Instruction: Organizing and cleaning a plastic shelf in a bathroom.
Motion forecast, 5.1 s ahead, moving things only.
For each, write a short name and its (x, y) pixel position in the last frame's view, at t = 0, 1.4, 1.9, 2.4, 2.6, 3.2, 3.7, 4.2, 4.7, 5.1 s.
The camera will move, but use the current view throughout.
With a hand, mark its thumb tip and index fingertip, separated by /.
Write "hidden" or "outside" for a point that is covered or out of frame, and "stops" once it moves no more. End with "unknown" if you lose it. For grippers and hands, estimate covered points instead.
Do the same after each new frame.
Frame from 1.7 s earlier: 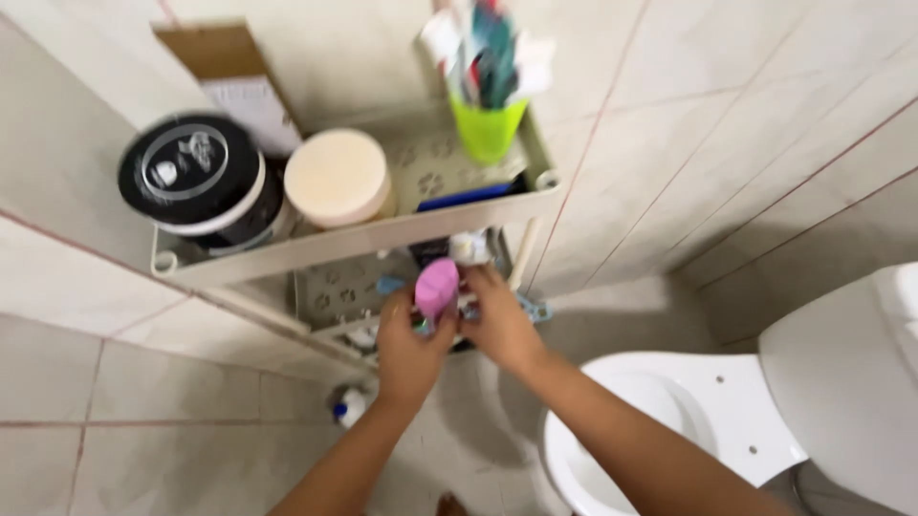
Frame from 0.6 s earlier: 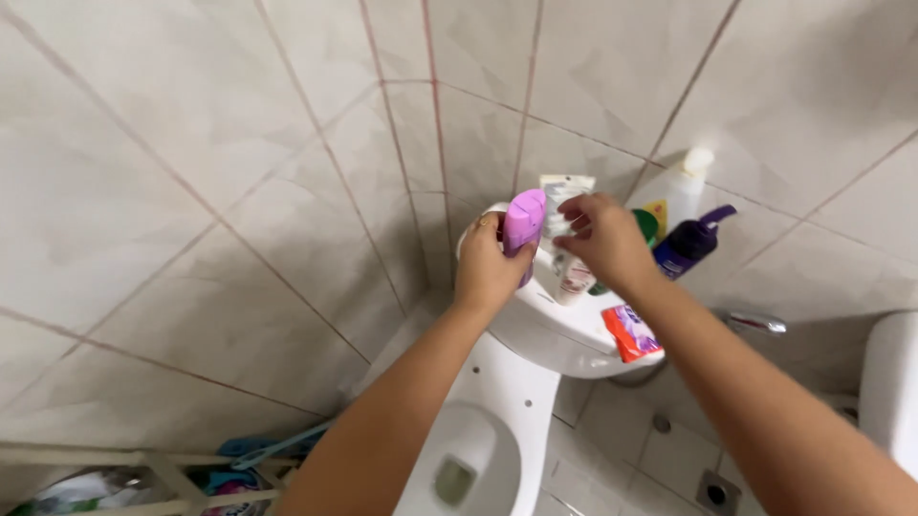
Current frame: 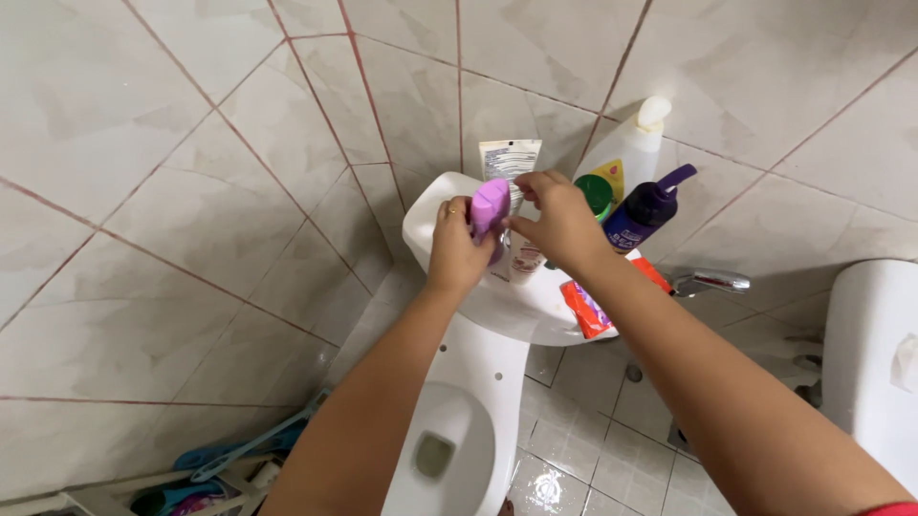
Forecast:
dark purple Hairfix tube: outside outside outside outside outside outside (419, 146) (448, 145) stops
left hand: (499, 225)/(477, 206) outside outside outside outside outside (413, 151)/(398, 132) (440, 152)/(427, 133) (444, 142)/(429, 128) (452, 152)/(431, 121)
right hand: (510, 224)/(519, 181) outside outside outside outside outside (440, 96)/(437, 88) (471, 117)/(465, 86) (473, 109)/(472, 93) (476, 123)/(476, 90)

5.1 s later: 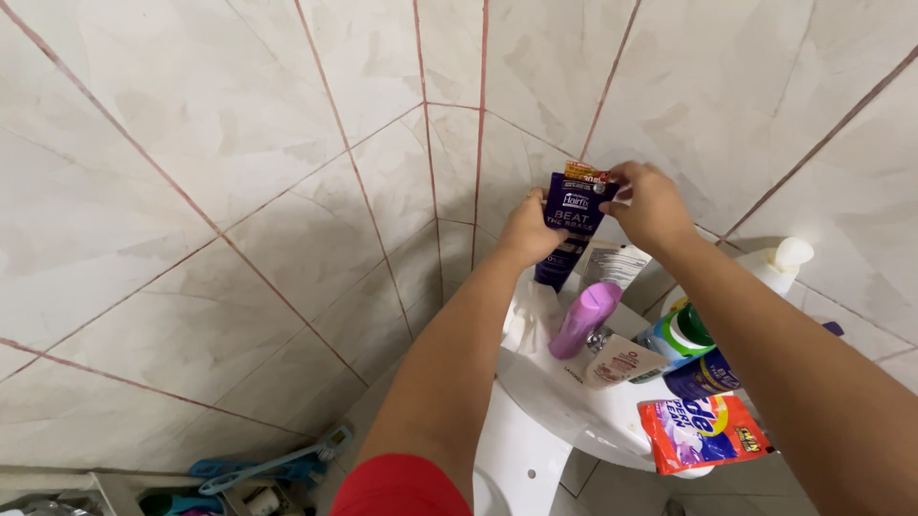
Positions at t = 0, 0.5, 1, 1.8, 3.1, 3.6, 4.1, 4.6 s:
left hand: (567, 231)/(552, 195) (372, 368)/(366, 339) outside outside unknown
right hand: (604, 210)/(611, 177) (341, 269)/(328, 260) outside outside unknown

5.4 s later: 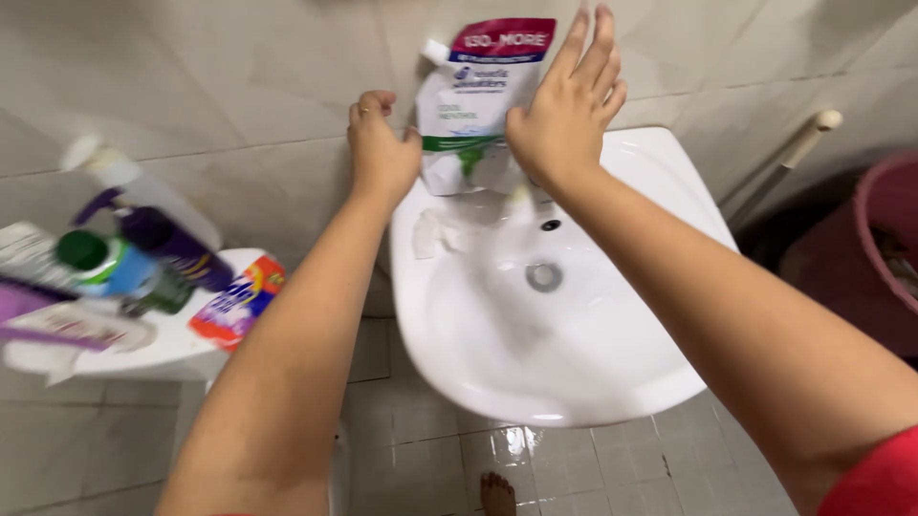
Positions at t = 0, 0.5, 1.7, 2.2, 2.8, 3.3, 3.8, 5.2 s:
small clear bottle with white cap: hidden hidden outside outside outside outside (194, 284) hidden
left hand: (409, 130)/(385, 96) outside outside outside outside (35, 496)/outside (214, 297)/(172, 278) outside
right hand: (529, 110)/(591, 26) (37, 436)/outside outside outside outside (21, 509)/(22, 451) (236, 305)/(237, 281) outside

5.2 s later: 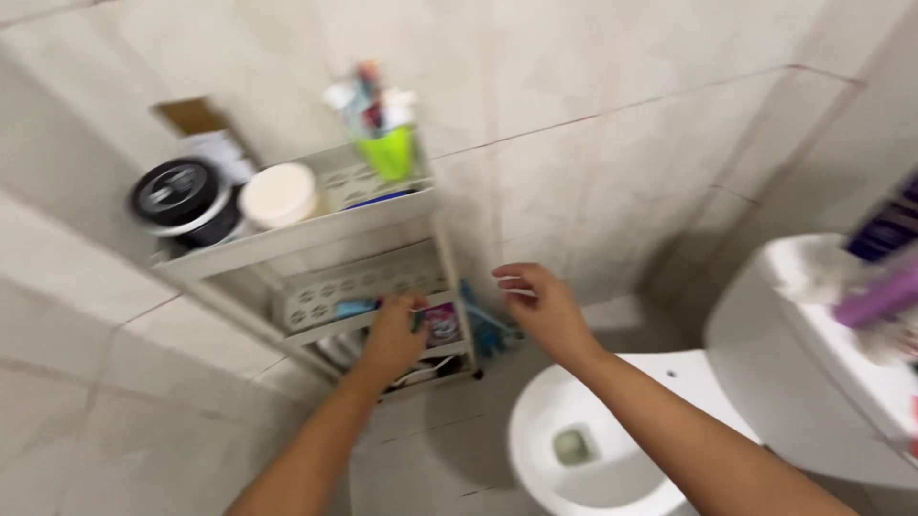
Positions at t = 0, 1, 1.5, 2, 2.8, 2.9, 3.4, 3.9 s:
small light blue bottle: (356, 307) (362, 300) (353, 295) (627, 252) (828, 226) (827, 228) (834, 213) hidden
crumpled white tissue: (818, 272) (818, 272) (818, 272) (818, 272) (839, 266) (844, 268) (716, 248) (402, 325)
left hand: (425, 323)/(424, 305) (345, 310)/(358, 296) (359, 316)/(350, 297) (628, 284)/(615, 251) (804, 256)/(798, 234) (799, 260)/(797, 234) (697, 249)/(701, 247) (400, 325)/(396, 321)
right hand: (510, 294)/(497, 274) (392, 301)/(390, 293) (391, 291)/(388, 274) (633, 251)/(641, 235) (782, 292)/(825, 272) (785, 295)/(834, 277) (694, 290)/(701, 260) (430, 338)/(411, 319)

